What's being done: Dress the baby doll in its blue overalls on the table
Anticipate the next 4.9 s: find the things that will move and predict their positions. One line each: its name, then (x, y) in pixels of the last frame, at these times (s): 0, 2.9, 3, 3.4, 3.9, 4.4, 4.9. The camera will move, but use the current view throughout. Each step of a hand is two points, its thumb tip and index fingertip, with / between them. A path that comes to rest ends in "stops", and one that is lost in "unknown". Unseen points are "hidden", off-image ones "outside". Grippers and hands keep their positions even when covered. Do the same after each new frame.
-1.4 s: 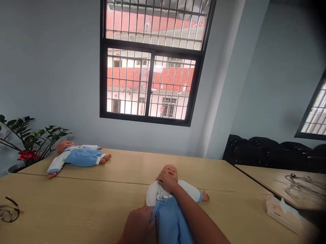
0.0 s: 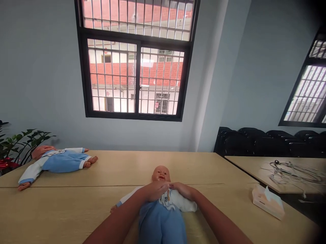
baby doll with white top: (162, 203) (148, 197) (147, 201) (143, 197) stops
blue doll overalls: (163, 221) hidden hidden (169, 169) (159, 181) (148, 222) (145, 228)
left hand: (170, 184)/(174, 190) (158, 186)/(159, 181) (158, 187)/(160, 185) (164, 214)/(152, 173) (126, 158)/(130, 156) outside (134, 196)/(133, 181)

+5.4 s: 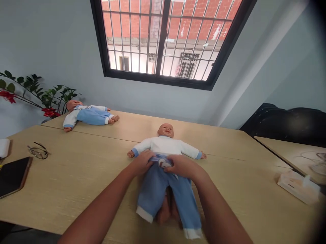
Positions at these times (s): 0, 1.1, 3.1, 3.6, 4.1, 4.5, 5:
baby doll with white top: (164, 155) (164, 155) (167, 153) (169, 148) stops
blue doll overalls: (166, 186) (170, 180) (178, 213) (169, 196) (169, 190) (167, 185) (165, 184)
left hand: (155, 160)/(157, 160) (156, 173)/(161, 169) outside/(188, 231) (158, 202)/(165, 199) (154, 188)/(163, 189) (149, 157)/(143, 155) (151, 162)/(155, 155)
right hand: (164, 169)/(167, 166) (166, 160)/(163, 157) (154, 169)/(156, 170) (158, 154)/(158, 151) (168, 144)/(167, 144) (158, 151)/(163, 141) (160, 146)/(167, 142)

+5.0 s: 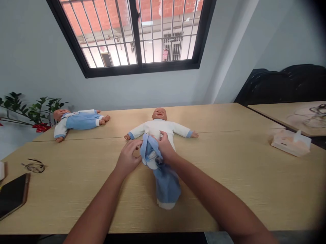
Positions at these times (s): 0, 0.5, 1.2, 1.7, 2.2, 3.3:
baby doll with white top: (159, 134) (159, 133) (158, 142) (157, 146) stops
blue doll overalls: (160, 168) (157, 162) (155, 156) (155, 163) (155, 165) (155, 167)
left hand: (143, 151)/(145, 144) (142, 148)/(137, 138) (140, 185)/(135, 179) (143, 204)/(137, 197) (155, 156)/(155, 142) (151, 152)/(155, 147)

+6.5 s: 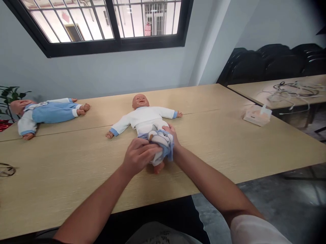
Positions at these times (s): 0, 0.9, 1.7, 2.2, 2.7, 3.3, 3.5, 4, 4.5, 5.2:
blue doll overalls: (159, 145) (148, 138) (148, 139) (152, 138) (151, 140) (152, 137) (153, 133) (155, 139) (152, 142) (151, 141)
left hand: (154, 151)/(162, 149) (140, 135)/(141, 130) (139, 140)/(137, 131) (147, 145)/(148, 130) (151, 142)/(145, 138) (154, 152)/(148, 146) (159, 157)/(153, 151) (159, 149)/(161, 141) (130, 121)/(132, 126) (134, 139)/(140, 139)
right hand: (162, 126)/(164, 122) (153, 124)/(154, 118) (153, 126)/(159, 114) (152, 126)/(152, 117) (156, 126)/(154, 121) (162, 115)/(160, 119) (162, 107)/(160, 113) (168, 145)/(168, 131) (167, 163)/(162, 157) (165, 163)/(163, 153)

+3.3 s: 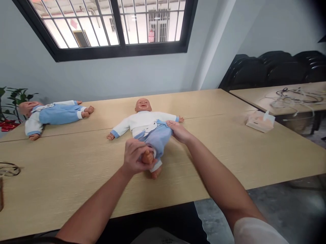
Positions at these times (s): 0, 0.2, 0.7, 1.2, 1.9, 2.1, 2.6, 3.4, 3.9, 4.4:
baby doll with white top: (148, 129) (149, 128) (149, 130) (148, 132) (147, 131) (147, 131) (152, 134) (153, 136) (149, 137) (148, 138)
blue doll overalls: (154, 140) (155, 137) (157, 142) (155, 145) (154, 144) (154, 140) (160, 144) (154, 147) (149, 147) (147, 149)
left hand: (156, 156)/(151, 150) (161, 161)/(155, 155) (162, 153)/(163, 144) (133, 124)/(135, 129) (137, 143)/(142, 142) (144, 148)/(142, 149) (137, 134)/(137, 135) (138, 165)/(133, 156) (155, 183)/(147, 165) (162, 182)/(159, 177)
right hand: (165, 119)/(162, 123) (165, 111)/(163, 116) (170, 149)/(170, 135) (170, 167)/(164, 161) (167, 167)/(165, 157) (177, 152)/(175, 151) (179, 188)/(180, 182) (163, 176)/(159, 175) (167, 141)/(168, 144) (167, 137)/(160, 136)

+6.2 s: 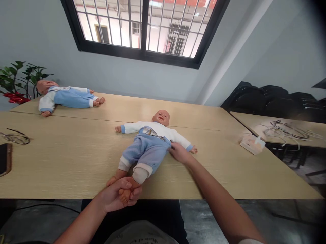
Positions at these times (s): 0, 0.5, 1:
left hand: (131, 186)/(140, 185) (131, 180)/(150, 176) (144, 189)/(159, 187)
right hand: (166, 148)/(167, 149) (164, 150)/(162, 145) (167, 152)/(166, 150)

